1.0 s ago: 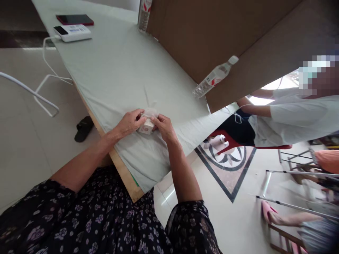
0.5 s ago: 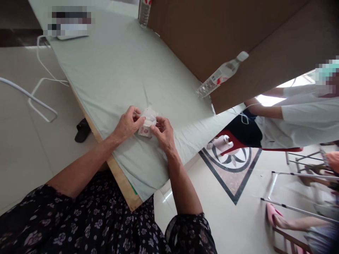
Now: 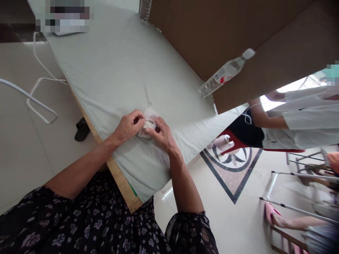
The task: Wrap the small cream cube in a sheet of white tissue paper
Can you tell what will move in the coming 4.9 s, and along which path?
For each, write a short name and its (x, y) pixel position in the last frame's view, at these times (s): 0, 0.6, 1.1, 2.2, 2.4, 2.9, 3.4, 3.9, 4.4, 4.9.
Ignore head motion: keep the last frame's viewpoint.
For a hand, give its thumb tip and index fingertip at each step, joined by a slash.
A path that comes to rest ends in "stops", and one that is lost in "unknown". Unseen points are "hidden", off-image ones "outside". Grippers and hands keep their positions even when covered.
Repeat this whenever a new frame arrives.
small cream cube with red print: (148, 128) (148, 129) (149, 128) (144, 130) (144, 130) (145, 129) (143, 123) (144, 125) (144, 124) (148, 120)
white tissue paper sheet: (150, 118) (150, 119) (149, 118) (147, 122) (146, 119) (145, 121) (144, 120) (145, 124) (144, 124) (148, 120)
left hand: (144, 120)/(143, 121) (144, 123)/(146, 120) (145, 122)/(145, 123) (145, 125)/(145, 109) (144, 126)/(145, 109) (144, 125)/(144, 107) (142, 119)/(143, 107) (139, 117)/(140, 107) (138, 129)/(140, 105) (141, 126)/(141, 103)
right hand: (143, 127)/(144, 121) (141, 130)/(143, 124) (142, 131)/(145, 120) (145, 123)/(154, 111) (144, 123)/(153, 109) (150, 114)/(151, 108) (147, 115)/(146, 114) (157, 122)/(155, 119) (141, 131)/(150, 107) (143, 127)/(155, 108)

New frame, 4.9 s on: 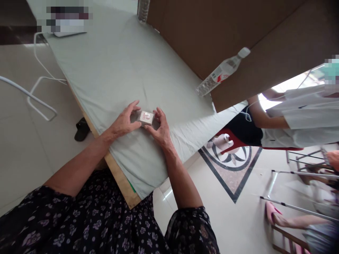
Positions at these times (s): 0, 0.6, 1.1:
right hand: (142, 125)/(154, 107) (148, 126)/(153, 113) (148, 121)/(145, 120)

